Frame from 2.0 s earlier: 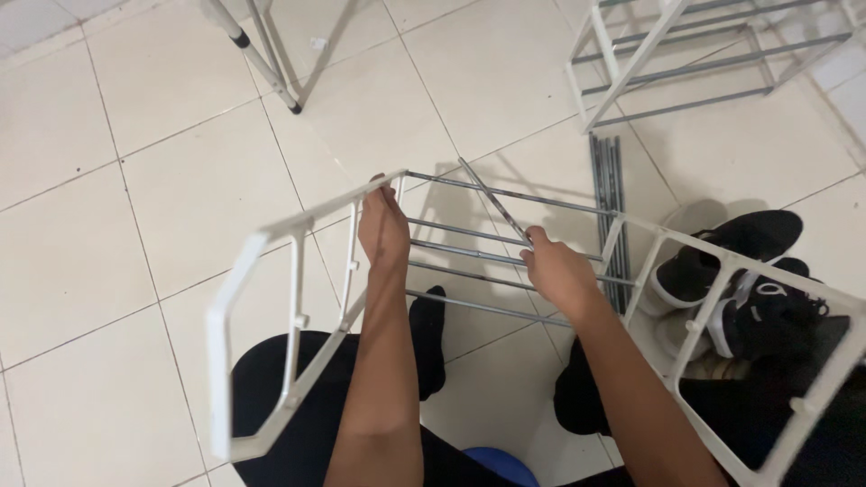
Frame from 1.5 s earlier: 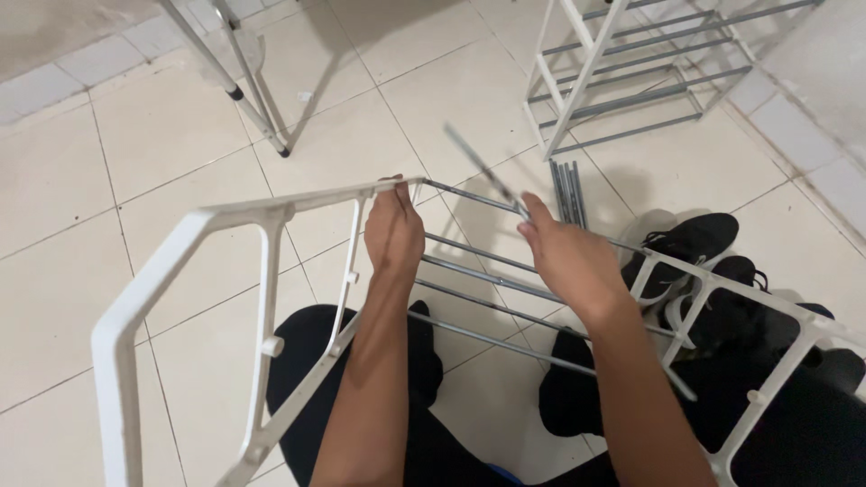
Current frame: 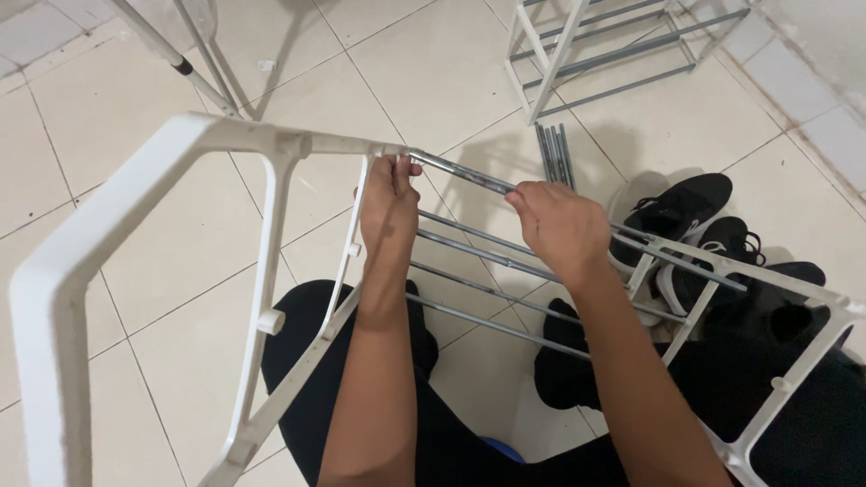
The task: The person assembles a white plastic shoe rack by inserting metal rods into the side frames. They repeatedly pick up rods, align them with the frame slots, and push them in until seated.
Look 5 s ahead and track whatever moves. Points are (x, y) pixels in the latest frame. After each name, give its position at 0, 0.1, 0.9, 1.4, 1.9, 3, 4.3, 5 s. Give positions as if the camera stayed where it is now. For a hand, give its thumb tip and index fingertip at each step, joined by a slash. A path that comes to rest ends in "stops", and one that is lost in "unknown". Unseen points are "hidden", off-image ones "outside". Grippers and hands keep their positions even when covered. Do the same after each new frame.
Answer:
gray metal rod: (575, 222) (571, 226) (588, 229) (591, 233) (600, 224) (589, 220) (569, 225) (564, 232)
left hand: (405, 161)/(414, 172) (406, 158)/(415, 171) (419, 156)/(428, 166) (417, 163)/(423, 173) (419, 160)/(420, 164) (411, 165)/(414, 158) (408, 172)/(409, 155) (411, 178)/(408, 157)
right hand: (510, 193)/(519, 196) (516, 198)/(522, 209) (499, 187)/(513, 190) (481, 177)/(498, 203) (480, 176)/(497, 183) (457, 172)/(475, 171) (442, 179)/(461, 171) (455, 196)/(473, 179)

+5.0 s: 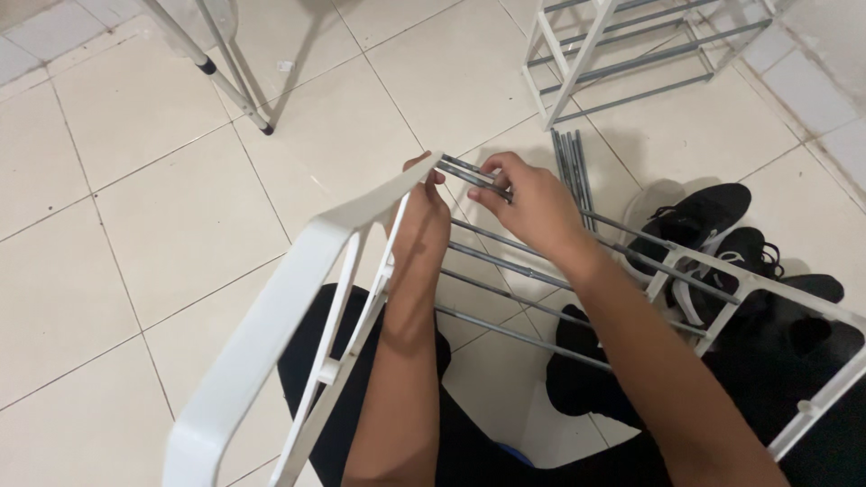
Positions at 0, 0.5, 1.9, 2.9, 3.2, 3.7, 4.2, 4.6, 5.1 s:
partly assembled white shoe rack: (525, 271) (525, 269) (533, 270) (540, 257) (559, 262) (557, 267) (554, 269) (557, 271) (543, 275)
gray metal rod: (585, 233) (599, 234) (545, 211) (543, 195) (572, 200) (567, 193) (555, 194) (564, 198) (557, 203)
left hand: (431, 176)/(429, 154) (432, 169)/(437, 178) (427, 168)/(431, 175) (537, 246)/(514, 226) (758, 230)/(802, 191) (747, 207)/(746, 198) (728, 204)/(722, 198) (697, 211)/(663, 204) (706, 212)/(678, 212)
right hand: (476, 194)/(493, 178) (479, 177)/(499, 204) (653, 245)/(671, 244) (763, 205)/(743, 190) (785, 201)/(785, 187) (798, 197)/(783, 189) (786, 191)/(774, 182) (732, 175)/(792, 189) (741, 189)/(760, 193)

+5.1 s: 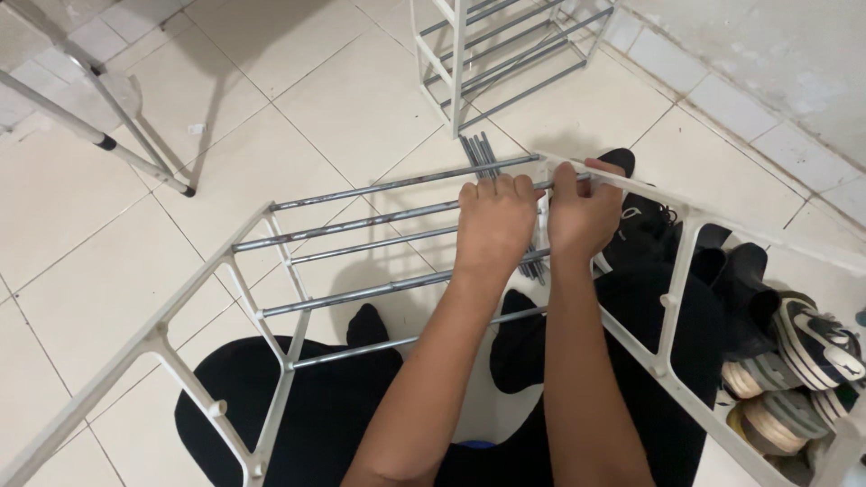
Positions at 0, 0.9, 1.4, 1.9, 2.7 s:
partly assembled white shoe rack: (419, 280) (409, 280) (391, 275) (363, 250) (355, 238)
gray metal rod: (413, 212) (408, 209) (387, 206) (345, 190) (331, 200)
left hand: (538, 194)/(516, 199) (484, 203)/(471, 189) (407, 206)/(397, 204) (354, 190)/(349, 189) (343, 207)/(324, 191)
right hand: (565, 168)/(585, 168) (545, 179)/(576, 181) (528, 166)/(548, 184) (450, 184)/(489, 145) (419, 216)/(428, 206)

